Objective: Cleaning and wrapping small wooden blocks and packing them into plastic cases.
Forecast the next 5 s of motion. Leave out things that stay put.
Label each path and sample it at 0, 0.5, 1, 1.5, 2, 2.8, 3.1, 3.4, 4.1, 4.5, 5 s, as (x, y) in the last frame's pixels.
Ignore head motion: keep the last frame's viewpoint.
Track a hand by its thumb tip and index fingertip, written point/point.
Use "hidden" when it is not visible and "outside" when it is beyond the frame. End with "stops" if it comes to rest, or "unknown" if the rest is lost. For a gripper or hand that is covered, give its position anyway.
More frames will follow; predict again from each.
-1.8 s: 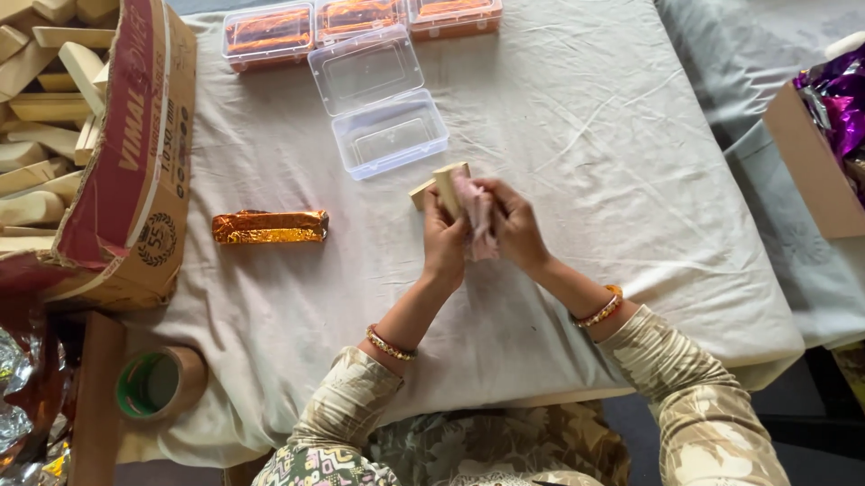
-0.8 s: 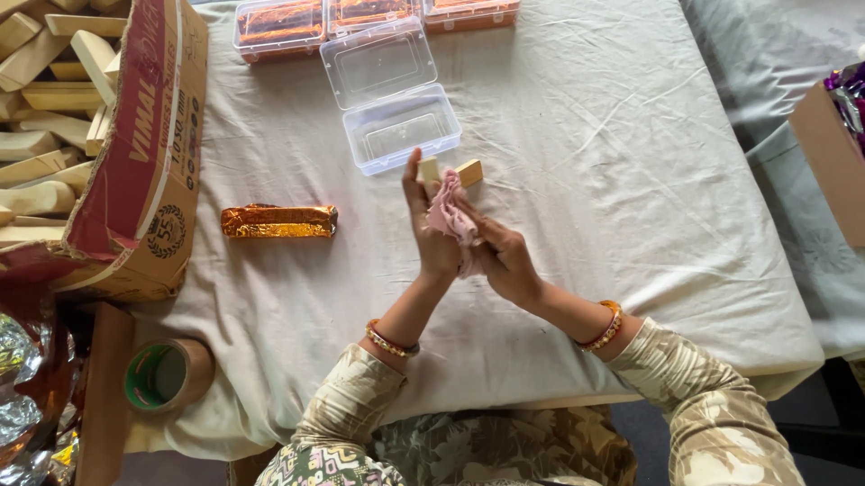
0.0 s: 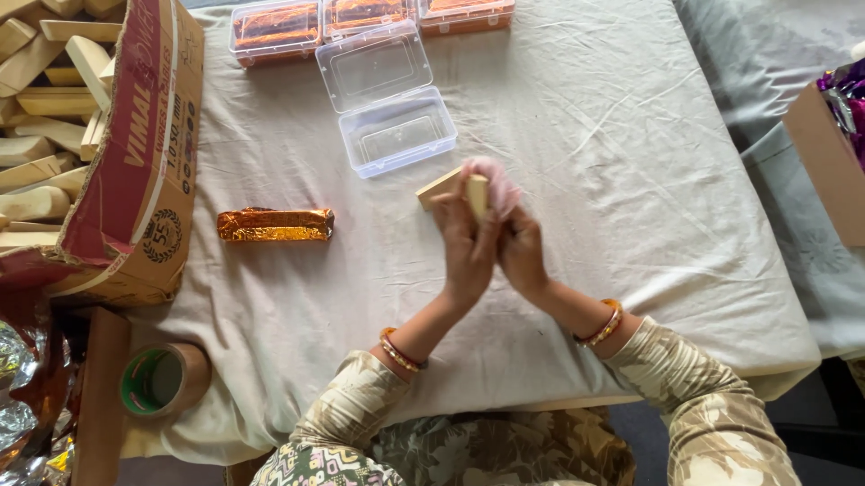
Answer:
pale wooden block: (477, 200) (458, 181) (475, 194) (495, 199) (473, 189) (453, 186) (485, 199) (427, 183) (435, 183) (441, 184) (447, 191)
tan wooden block: (441, 188) (441, 188) (441, 188) (441, 188) (441, 188) (441, 188) (441, 188) (441, 188) (441, 188) (457, 185) (453, 200)
pink cloth: (495, 188) (472, 210) (497, 179) (509, 167) (494, 198) (490, 183) (509, 177) (458, 226) (511, 170) stops
left hand: (491, 206)/(465, 165) (452, 187)/(446, 152) (485, 197)/(473, 159) (499, 212)/(490, 170) (471, 195)/(458, 153) (456, 185)/(432, 178) (475, 197)/(480, 171) (436, 181)/(445, 169) (431, 198)/(429, 177) (460, 200)/(455, 179) (449, 186)/(454, 167)
right hand: (491, 214)/(477, 196) (483, 232)/(474, 199) (500, 212)/(488, 193) (514, 192)/(503, 172) (485, 215)/(473, 194) (492, 203)/(492, 173) (519, 186)/(511, 169) (469, 238)/(456, 215) (514, 190)/(493, 164) (476, 209)/(469, 177) (461, 229)/(468, 166)

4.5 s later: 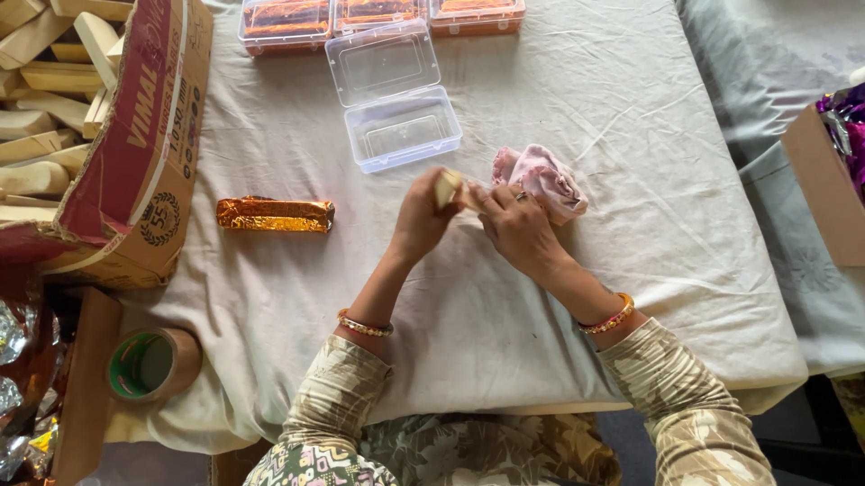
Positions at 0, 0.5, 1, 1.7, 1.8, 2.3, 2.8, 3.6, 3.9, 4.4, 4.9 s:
pale wooden block: (445, 190) (450, 198) (464, 225) (458, 213) (460, 210) (434, 203) (439, 201) (517, 133) (435, 200) (433, 210) (439, 238)
tan wooden block: (466, 194) (459, 210) (448, 217) (418, 219) (415, 223) (355, 254) (367, 257) (479, 168) (354, 227) (364, 218) (328, 278)
orange and silver foil sheet: hidden hidden hidden hidden hidden hidden outside (439, 218) (440, 229) (432, 225) (435, 218)
left hand: (463, 207)/(459, 186) (453, 192)/(457, 174) (452, 203)/(460, 191) (437, 222)/(447, 192) (441, 219)/(445, 189) outside outside (423, 275)/(431, 276) (435, 278)/(441, 279) (389, 217)/(373, 189) (383, 186)/(380, 146)
right hand: (478, 217)/(473, 185) (462, 236)/(472, 174) (469, 242)/(460, 184) (468, 231)/(463, 197) (470, 228)/(465, 196) (449, 215)/(441, 184) (453, 214)/(446, 183) (515, 160)/(520, 130) (465, 211)/(455, 177) (458, 215)/(441, 195) (461, 251)/(439, 213)

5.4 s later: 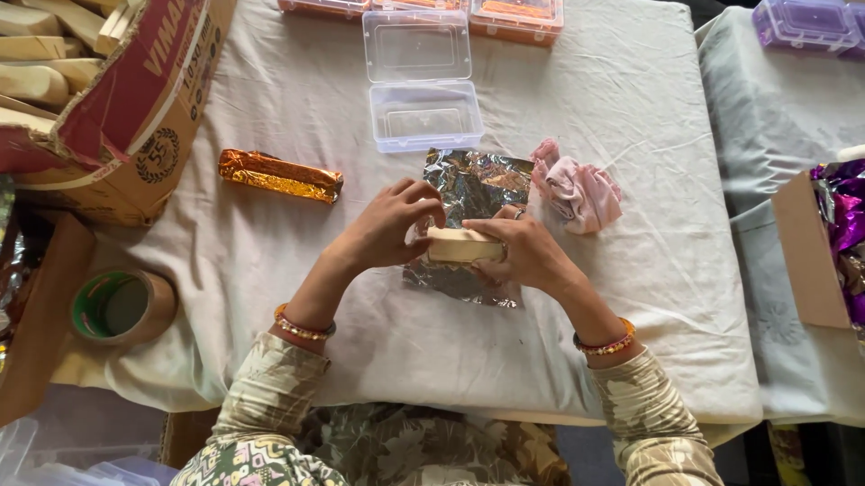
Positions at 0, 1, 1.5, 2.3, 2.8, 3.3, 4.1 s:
left hand: (429, 244)/(439, 225) (436, 258)/(449, 229) (445, 255)/(456, 234) (448, 249)/(457, 230) (461, 262)/(456, 230) (458, 234)/(459, 224) (455, 229)/(453, 225)
right hand: (480, 266)/(466, 224) (491, 266)/(475, 228) (475, 312)/(473, 284) (492, 235)/(491, 233) (498, 222)/(496, 218) (500, 220)/(498, 215) (472, 256)/(477, 242)

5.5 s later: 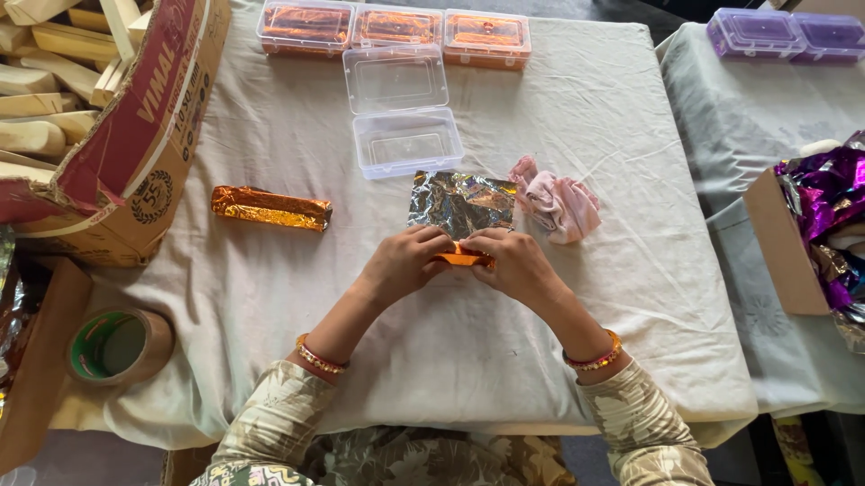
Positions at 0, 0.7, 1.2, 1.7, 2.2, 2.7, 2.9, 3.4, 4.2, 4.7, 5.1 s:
orange and silver foil sheet: (461, 227) (464, 231) (464, 232) (466, 231) (463, 231) (461, 235) (459, 239) (456, 235) (456, 238) (464, 244) (465, 252)
left hand: (449, 267)/(449, 248) (444, 255)/(446, 239) (448, 245)/(440, 232) (453, 230)/(444, 227) (454, 235)/(443, 224) (442, 257)/(442, 231) (448, 233)/(447, 211) (442, 212)/(443, 199) (444, 233)/(437, 212) (449, 239)/(439, 226) (441, 239)/(442, 231)
right hand: (472, 267)/(463, 243) (474, 263)/(472, 240) (473, 265)/(473, 238) (475, 255)/(473, 231) (472, 261)/(481, 240) (478, 262)/(481, 238) (479, 263)/(479, 239) (478, 264)/(477, 237) (477, 268)/(476, 239) (479, 251)/(491, 193) (478, 252)/(492, 241)

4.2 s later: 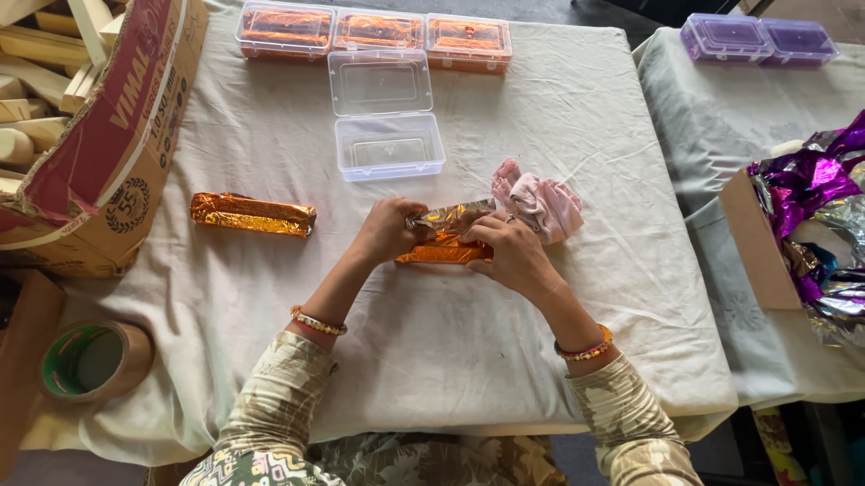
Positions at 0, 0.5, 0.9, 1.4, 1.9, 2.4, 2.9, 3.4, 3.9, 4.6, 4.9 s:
left hand: (434, 234)/(426, 213) (439, 240)/(429, 227) (431, 240)/(432, 231) (423, 256)/(421, 252) (425, 255)/(424, 250) (422, 246)/(426, 242) (422, 245)/(421, 244) (428, 251)/(423, 247) (426, 244)/(422, 239) (427, 242)/(425, 231) (430, 243)/(426, 232)
right hand: (467, 268)/(466, 240) (469, 251)/(481, 194) (468, 252)/(482, 241) (474, 252)/(475, 242) (477, 264)/(475, 261) (470, 265)/(475, 250) (472, 254)/(471, 240) (475, 246)/(472, 236) (471, 250)/(473, 235) (472, 242)/(471, 227) (474, 239)/(471, 228)

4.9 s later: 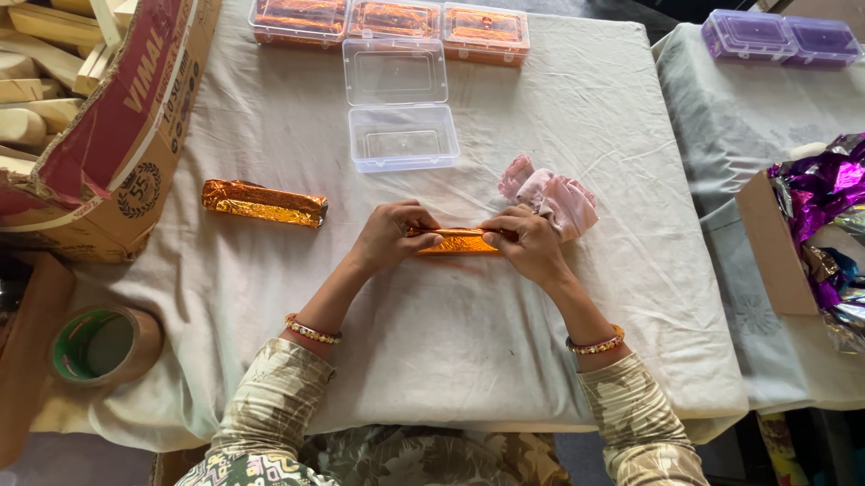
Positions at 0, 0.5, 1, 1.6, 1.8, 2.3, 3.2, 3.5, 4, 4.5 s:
orange and silver foil sheet: (458, 242) (456, 243) (450, 145) (422, 160) (430, 168) (434, 184) (435, 184) (427, 184) (433, 178) (433, 178)
clear plastic case with hinged lid: (403, 138) (403, 138) (403, 138) (414, 153) (418, 161) stops
left hand: (439, 238)/(435, 227) (443, 240)/(439, 229) (376, 174)/(367, 152) (396, 179)/(378, 156) (398, 182)/(381, 160) (404, 195)/(384, 164) (420, 209)/(422, 187) (424, 217)/(423, 184) (465, 241)/(482, 208) (497, 276)/(512, 229)
right hand: (484, 235)/(481, 225) (477, 240)/(476, 227) (472, 141)/(473, 133) (432, 151)/(431, 142) (435, 159)/(435, 153) (441, 173)/(435, 168) (440, 175)/(436, 170) (409, 158)/(406, 148) (312, 185)/(307, 171) (300, 196)/(301, 175)

